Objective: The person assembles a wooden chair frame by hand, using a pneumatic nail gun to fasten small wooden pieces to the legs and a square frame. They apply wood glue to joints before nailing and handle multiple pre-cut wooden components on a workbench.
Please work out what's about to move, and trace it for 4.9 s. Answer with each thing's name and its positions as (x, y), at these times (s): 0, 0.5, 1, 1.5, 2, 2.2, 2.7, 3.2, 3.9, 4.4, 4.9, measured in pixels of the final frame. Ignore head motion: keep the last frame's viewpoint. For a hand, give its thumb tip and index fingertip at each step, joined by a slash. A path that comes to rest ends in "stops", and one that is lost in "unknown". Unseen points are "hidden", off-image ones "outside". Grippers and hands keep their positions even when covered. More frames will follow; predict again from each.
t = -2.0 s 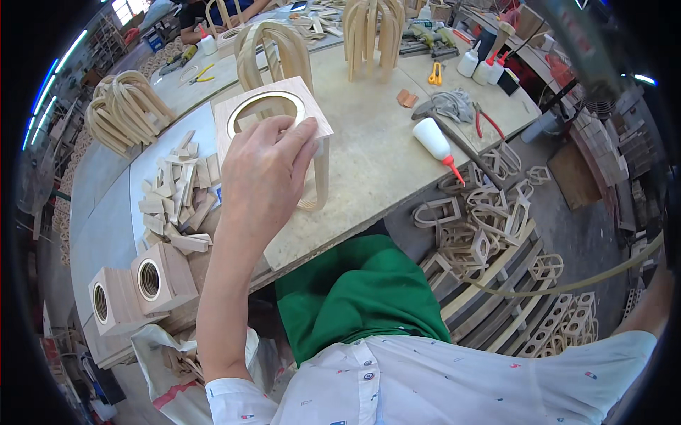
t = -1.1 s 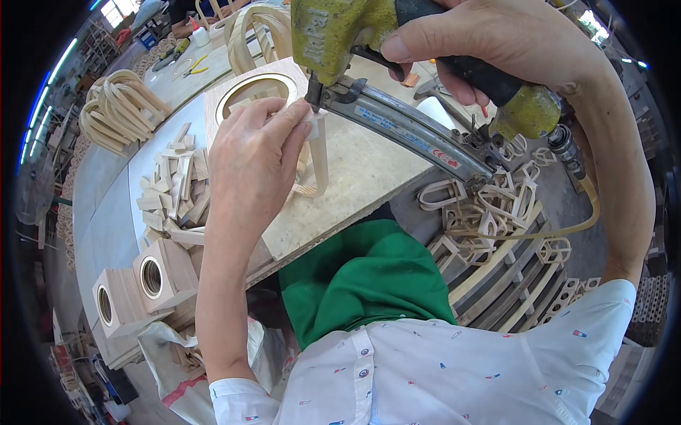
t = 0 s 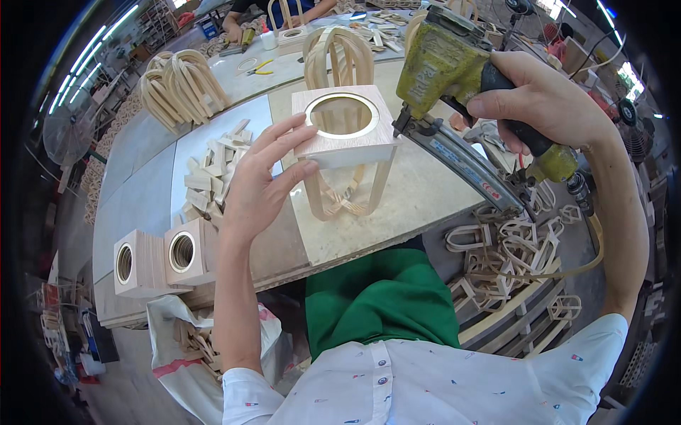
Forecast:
wooden frame with square holed plate and curved legs: (344, 147) (341, 144) (340, 145) (340, 146) (342, 145) (338, 147) (341, 155) (339, 155) (323, 145) (347, 140) (349, 148)
yellow-green pneumatic nail gun: (468, 101) (462, 95) (457, 101) (459, 100) (447, 95) (408, 88) (379, 90) (377, 94) (433, 94) (470, 99) (391, 97)
left hand: (316, 172)/(313, 128) (314, 164)/(321, 128) (316, 165)/(320, 132) (316, 163)/(322, 131) (318, 173)/(326, 131) (319, 172)/(325, 134) (325, 173)/(310, 116) (325, 170)/(309, 114) (301, 171)/(256, 128) (349, 150)/(307, 119) (357, 158)/(315, 120)
right hand: (475, 109)/(480, 104) (467, 103)/(466, 97) (471, 103)/(478, 104) (471, 103)/(478, 104) (463, 104)/(466, 103) (421, 106)/(419, 95) (385, 110)/(401, 102) (384, 112)/(398, 101) (448, 107)/(456, 105) (489, 107)/(487, 102) (403, 111)/(409, 107)

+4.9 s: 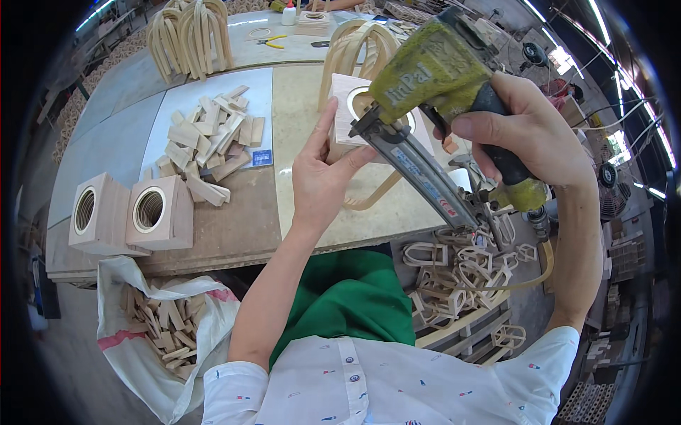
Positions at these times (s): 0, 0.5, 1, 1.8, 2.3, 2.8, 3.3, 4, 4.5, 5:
wooden frame with square holed plate and curved legs: (367, 140) (365, 143) (374, 135) (364, 139) (374, 148) (376, 152) (375, 156) (381, 148) (369, 146) (359, 141)
yellow-green pneumatic nail gun: (447, 108) (443, 111) (485, 130) (489, 136) (494, 141) (473, 129) (454, 119) (512, 152) (414, 157) (411, 174)
left hand: (374, 152)/(339, 103) (376, 156)/(338, 105) (376, 161)/(336, 114) (330, 120)/(313, 89) (352, 146)/(339, 101) (354, 158)/(345, 110) (360, 166)/(352, 114) (354, 164)/(342, 108) (335, 165)/(323, 110) (321, 162)/(305, 111)
right hand: (458, 124)/(455, 122) (453, 126)/(454, 127) (492, 146)/(495, 148) (497, 138)/(494, 133) (502, 154)/(501, 147) (486, 142)/(483, 142) (468, 134)/(467, 135) (522, 154)/(518, 156) (414, 180)/(419, 165) (386, 203)/(393, 176)

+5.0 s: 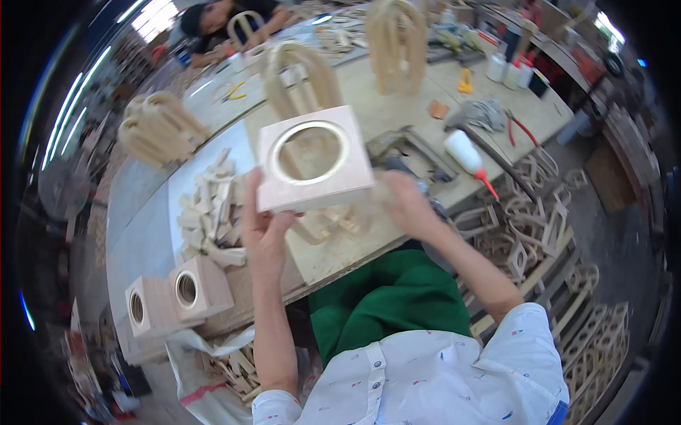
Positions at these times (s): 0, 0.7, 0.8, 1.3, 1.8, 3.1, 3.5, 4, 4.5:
wooden frame with square holed plate and curved legs: (316, 170) (564, 255) (557, 262) (515, 244) (535, 210) hidden hidden hidden hidden
left hand: (287, 210)/(253, 171) (466, 251)/(481, 234) (434, 261)/(445, 255) (346, 293)/(347, 286) (343, 305)/(349, 299) (349, 385)/(351, 370) (332, 422)/(335, 412) (325, 416)/(323, 407) (321, 417)/(328, 413)
right hand: (387, 205)/(381, 175) (536, 292)/(537, 285) (541, 287)/(541, 282) (519, 250)/(517, 252) (537, 216)/(535, 212) (372, 238)/(367, 230) (372, 229)/(368, 226) stops

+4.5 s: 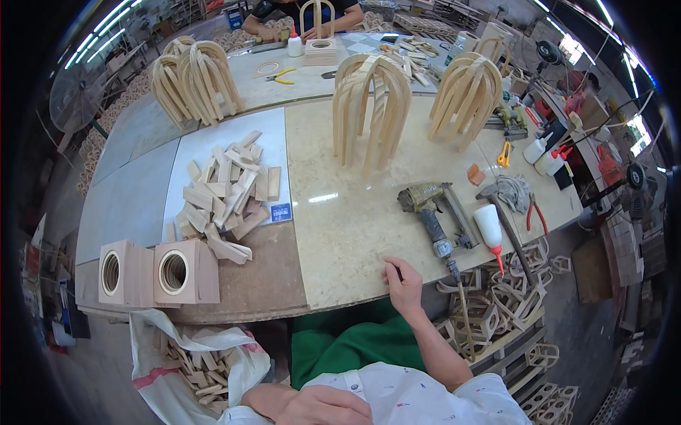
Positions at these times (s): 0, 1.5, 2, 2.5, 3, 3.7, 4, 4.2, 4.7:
stack of bent wooden arches: (371, 109) (362, 112) (356, 128) (368, 125) (362, 134) stops
bunch of small wooden slats: hidden hidden hidden hidden hidden hidden hidden (253, 180) (335, 248)
left hand: outside (339, 155)/(332, 142) (325, 194)/(311, 168) (306, 337)/(307, 327) (209, 211)/(212, 182) (227, 210)/(235, 191) (235, 211)/(237, 190) (257, 195)/(252, 177) (332, 250)/(339, 243)
right hand: (388, 266)/(386, 262) (384, 275)/(384, 269) (403, 130)/(410, 114) (402, 116)/(403, 111) (382, 200)/(378, 193) (359, 250)/(355, 243) (358, 250)/(354, 243) (353, 246)/(350, 235) (340, 269)/(342, 247)

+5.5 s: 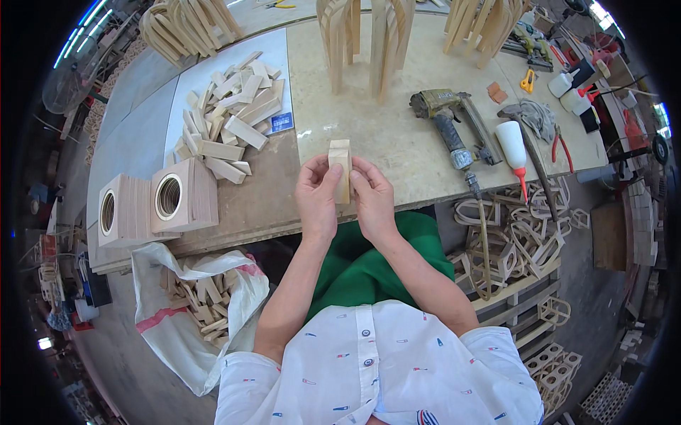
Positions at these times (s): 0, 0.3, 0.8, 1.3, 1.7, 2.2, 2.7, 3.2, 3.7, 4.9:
bunch of small wooden slats: (339, 170) (335, 168) (345, 174) (341, 170) (334, 158) (335, 159) (340, 166) (339, 169) (339, 157) (342, 157)
single small wooden slat: hidden hidden hidden hidden (260, 115) (260, 115) (265, 115) (274, 130) (276, 142) (276, 142)
right hand: (354, 171)/(347, 157) (345, 176)/(343, 161) (350, 172)/(346, 159) (347, 171)/(344, 155) (341, 165)/(341, 149) (342, 166)/(341, 150) (348, 169)/(344, 155) (348, 171)/(344, 157) (351, 167)/(348, 151) (354, 169)/(350, 158)

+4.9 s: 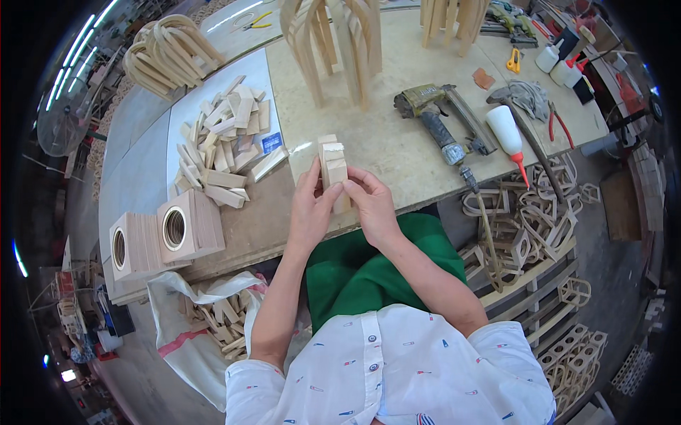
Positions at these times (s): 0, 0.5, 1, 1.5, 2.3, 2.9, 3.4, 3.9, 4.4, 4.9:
bunch of small wooden slats: (333, 170) (340, 166) (369, 189) (357, 208) (380, 173) (372, 181) (371, 180) (368, 182) (362, 181) (366, 177)
left hand: (339, 186)/(320, 155) (330, 190)/(329, 158) (363, 215)/(357, 181) (360, 222)/(355, 193) (382, 200)/(373, 161) (375, 204)/(366, 163) (375, 203)/(364, 164) (372, 204)/(362, 165) (364, 203)/(355, 167) (370, 200)/(359, 160)
right hand: (346, 180)/(341, 170) (392, 184)/(384, 176) (367, 207)/(361, 185) (452, 167)/(454, 150) (580, 99)/(563, 69) (491, 72)/(479, 39) (478, 81)/(466, 55) (475, 84)/(465, 59) (484, 97)/(478, 70) (484, 110)/(478, 78)

